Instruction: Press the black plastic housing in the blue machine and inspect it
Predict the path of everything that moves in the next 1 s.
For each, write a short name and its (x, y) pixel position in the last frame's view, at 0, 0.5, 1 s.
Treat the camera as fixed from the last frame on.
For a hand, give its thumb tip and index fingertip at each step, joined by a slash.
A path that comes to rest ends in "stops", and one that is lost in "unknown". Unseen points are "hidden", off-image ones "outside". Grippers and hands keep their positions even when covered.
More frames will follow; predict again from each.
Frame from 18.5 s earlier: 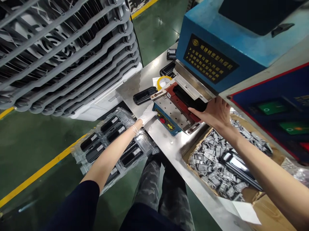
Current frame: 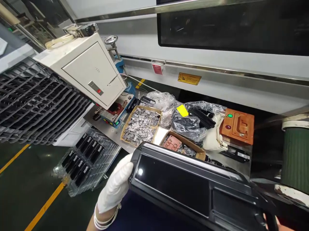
black plastic housing: (200, 192) (182, 189) (169, 176)
left hand: (126, 161)/(135, 153) (102, 160)/(111, 153) (99, 166)/(102, 159)

